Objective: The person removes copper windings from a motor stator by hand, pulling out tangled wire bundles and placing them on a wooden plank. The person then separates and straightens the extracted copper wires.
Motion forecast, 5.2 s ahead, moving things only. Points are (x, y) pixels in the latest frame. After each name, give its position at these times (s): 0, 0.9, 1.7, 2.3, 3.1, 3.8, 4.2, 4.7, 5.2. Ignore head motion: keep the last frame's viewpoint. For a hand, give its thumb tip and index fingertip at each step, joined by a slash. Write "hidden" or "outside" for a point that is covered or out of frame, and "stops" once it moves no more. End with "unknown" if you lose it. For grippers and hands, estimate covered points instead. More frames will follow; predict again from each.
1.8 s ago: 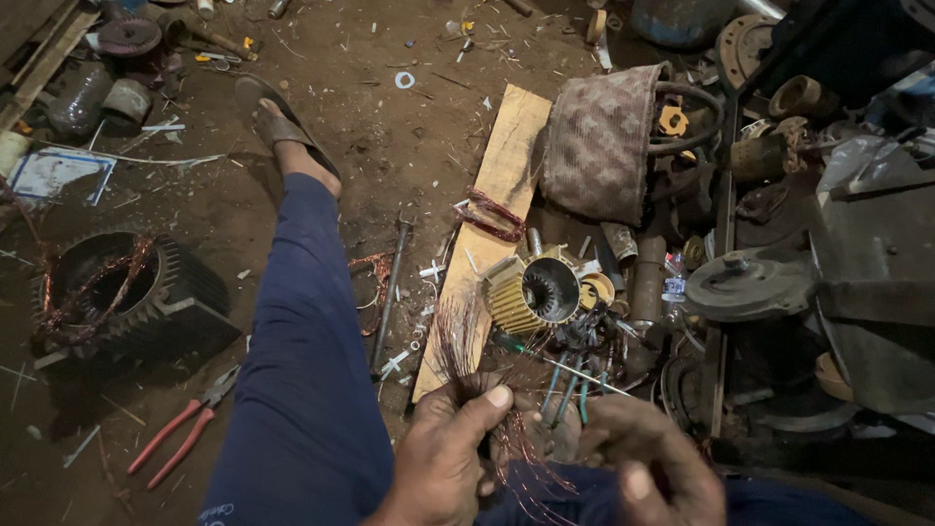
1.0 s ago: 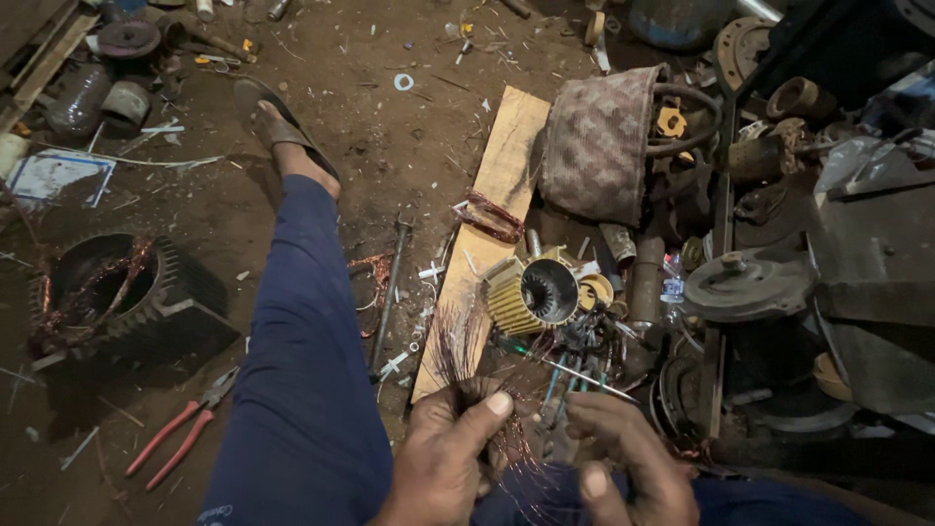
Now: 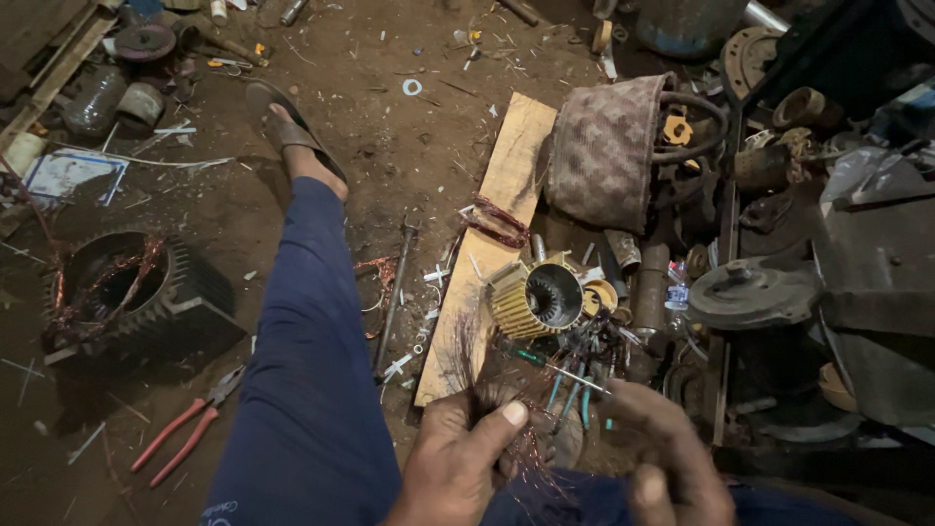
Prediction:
bundle of thin copper wires: (500, 412) (479, 399) (475, 426) (489, 430) (511, 445) (526, 451) (528, 452) stops
left hand: (517, 409)/(532, 404) (500, 401)/(511, 405) (500, 411)/(509, 412) (519, 433)/(534, 409) (530, 445)/(533, 426) (549, 466)/(568, 451) (551, 473)/(573, 446) (553, 466)/(574, 448) (549, 469)/(564, 446)
right hand: (640, 457)/(622, 397) (512, 508)/(512, 484) (574, 461)/(567, 444) (607, 433)/(581, 425) (598, 469)/(583, 460) (610, 453)/(604, 438) (607, 442)/(600, 436) (600, 450)/(591, 434) (586, 459)/(573, 446)

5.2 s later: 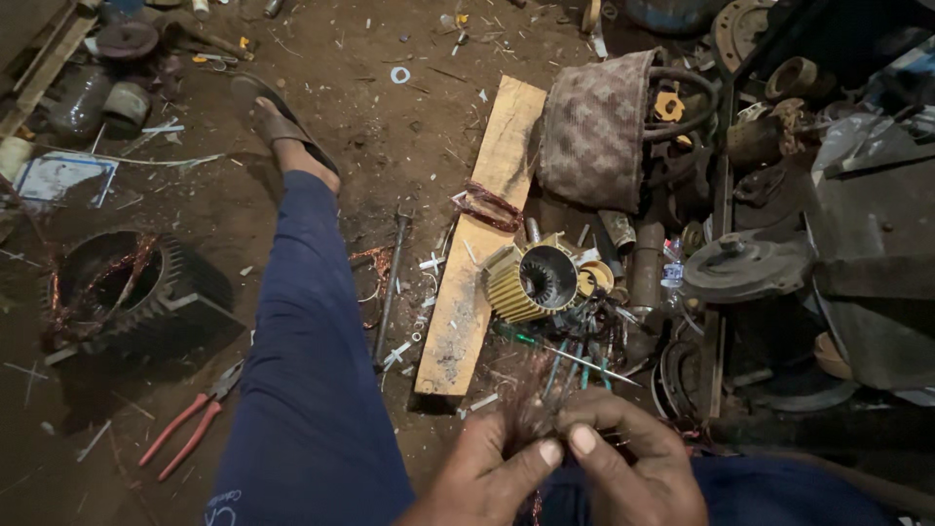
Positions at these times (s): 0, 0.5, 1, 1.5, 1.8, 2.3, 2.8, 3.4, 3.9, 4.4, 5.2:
bundle of thin copper wires: (532, 431) (480, 386) (559, 436) (509, 423) (507, 423) (484, 425) (474, 423) (467, 407) (465, 406) (461, 404) (460, 398)
left hand: (546, 446)/(561, 423) (482, 385)/(508, 386) (544, 478)/(560, 431) (503, 399)/(526, 402) (512, 408)/(539, 396) (481, 382)/(501, 383) (463, 373)/(478, 373) (459, 373)/(476, 365) (466, 374)/(477, 379) (463, 378)/(477, 367) (461, 377)/(471, 377)
right hand: (582, 434)/(569, 423) (520, 496)/(506, 479) (578, 431)/(569, 412) (551, 429)/(551, 437) (613, 403)/(593, 407) (538, 447)/(531, 457) (558, 460)/(557, 421) (547, 474)/(541, 425) (532, 477)/(521, 445) (534, 477)/(523, 452) (548, 479)/(540, 446)

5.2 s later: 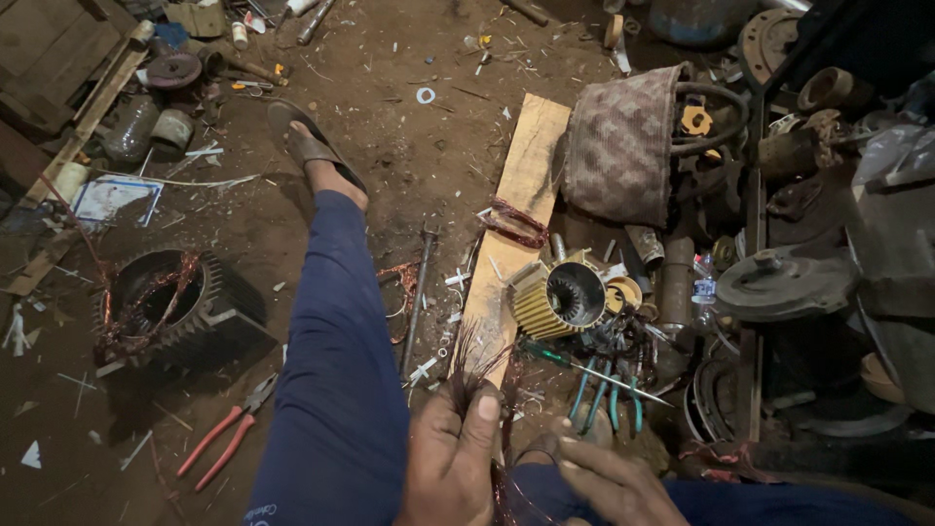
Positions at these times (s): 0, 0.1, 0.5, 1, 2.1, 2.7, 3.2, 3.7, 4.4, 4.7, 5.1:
bundle of thin copper wires: (489, 416) (489, 414) (491, 416) (498, 416) (557, 443) (514, 464) (513, 447) (517, 444) (533, 436) stops
left hand: (491, 395)/(500, 396) (491, 396)/(501, 391) (494, 405)/(501, 385) (509, 410)/(517, 383) (544, 456)/(571, 444) (494, 407)/(506, 418) (509, 406)/(526, 416) (513, 410)/(541, 411) (520, 412)/(552, 411) (527, 404)/(549, 425) (521, 418)/(546, 429)
right hand: (579, 501)/(570, 467) (586, 495)/(573, 462) (588, 515)/(580, 492) (598, 455)/(583, 429) (598, 468)/(584, 451) (565, 480)/(563, 466) (578, 493)/(562, 455) (623, 475)/(592, 429) (601, 501)/(574, 456) (588, 499)/(572, 457) (626, 478)/(612, 429)

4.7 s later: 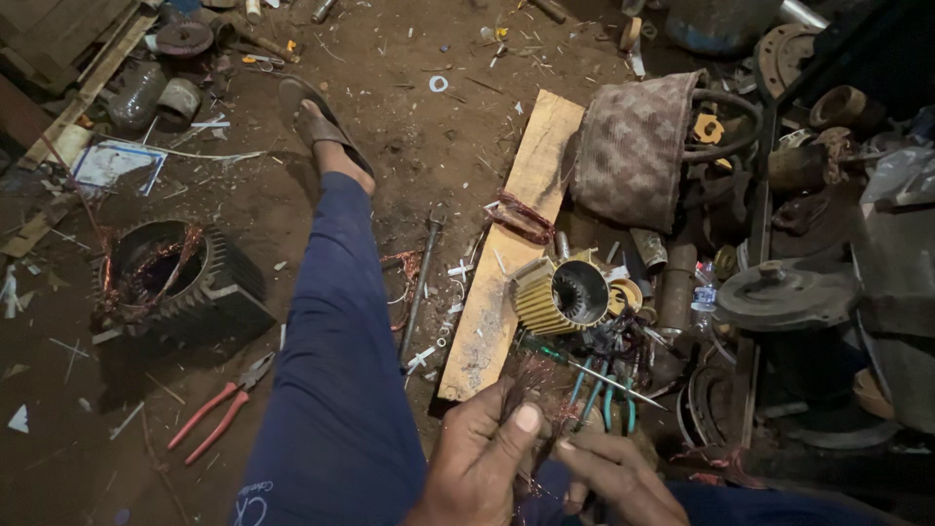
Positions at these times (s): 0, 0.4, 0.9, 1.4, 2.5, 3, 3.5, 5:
bundle of thin copper wires: (535, 431) (533, 433) (533, 432) (534, 428) (534, 432) (537, 433) (539, 437) (581, 426)
left hand: (531, 397)/(550, 419) (525, 410)/(548, 422) (522, 410)/(549, 414) (524, 404)/(556, 399) (524, 408)/(548, 419) (528, 414)/(557, 405) (534, 419)/(560, 406) (567, 435)/(585, 435)
right hand: (582, 494)/(568, 452) (621, 475)/(610, 427) (583, 496)/(569, 461) (614, 489)/(597, 435) (605, 493)/(596, 443) (582, 498)/(581, 465) (608, 472)/(598, 430) (613, 441)/(609, 408)

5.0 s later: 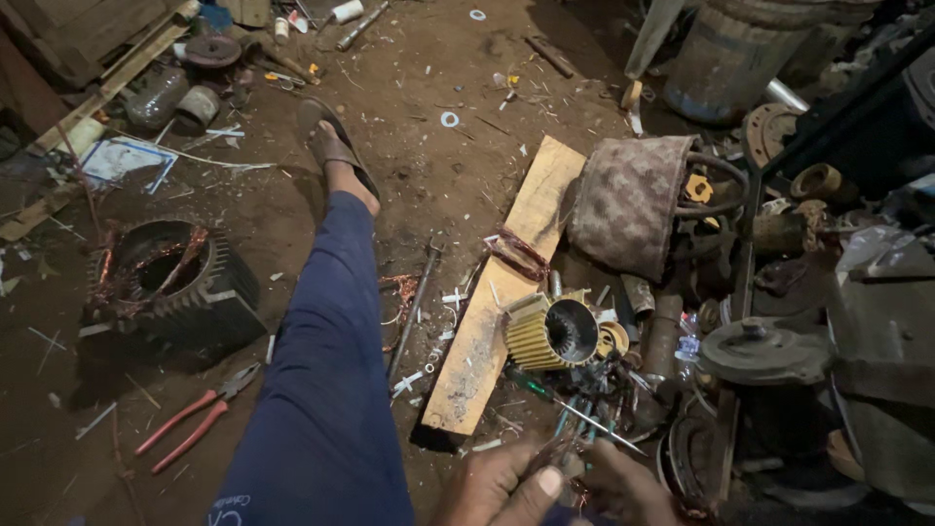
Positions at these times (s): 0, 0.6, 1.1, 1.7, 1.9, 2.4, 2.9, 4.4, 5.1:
bundle of thin copper wires: (564, 465) (528, 457) (526, 469) (533, 461) (550, 487) (525, 486) (529, 478) (528, 475) (542, 473)
left hand: (553, 469)/(570, 472) (508, 451)/(505, 427) (515, 448)/(530, 432) (523, 451)/(528, 435) (529, 488)/(549, 492) (516, 450)/(537, 469) (520, 444)/(529, 475) (514, 457)/(531, 473) (528, 458)/(536, 487)
right hand: (593, 483)/(591, 450) outside/(552, 515) outside outside/(551, 507) (580, 508)/(575, 484) (569, 511)/(566, 503) outside/(581, 473) outside/(557, 495) outside/(591, 496)

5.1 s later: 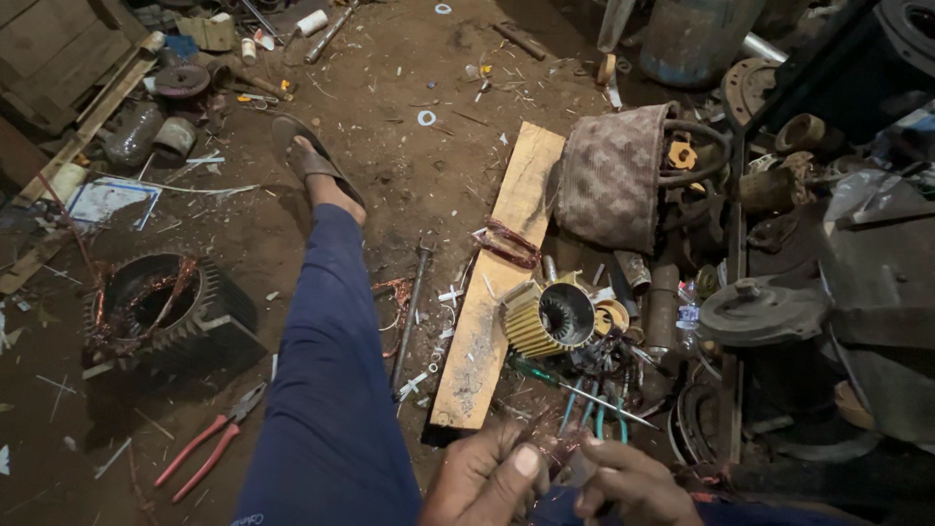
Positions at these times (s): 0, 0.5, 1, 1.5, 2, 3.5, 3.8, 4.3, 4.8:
bundle of thin copper wires: (549, 459) (554, 462) (558, 458) (557, 459) (548, 470) (523, 486) (532, 484) (542, 485) (539, 482)
left hand: (530, 446)/(543, 473) (534, 462)/(552, 476) (535, 464)/(560, 463) (544, 464)/(564, 467) (529, 455)/(559, 442) (518, 433)/(538, 437) (526, 440)/(550, 432) (531, 448)/(561, 446) (525, 451)/(560, 439)
right hand: (612, 516)/(602, 475) (610, 525)/(601, 484) (604, 507)/(593, 477) (582, 497)/(585, 468) (573, 501)/(574, 471) (580, 505)/(585, 456) (581, 513)/(581, 480) outside/(589, 481) (588, 522)/(588, 480)

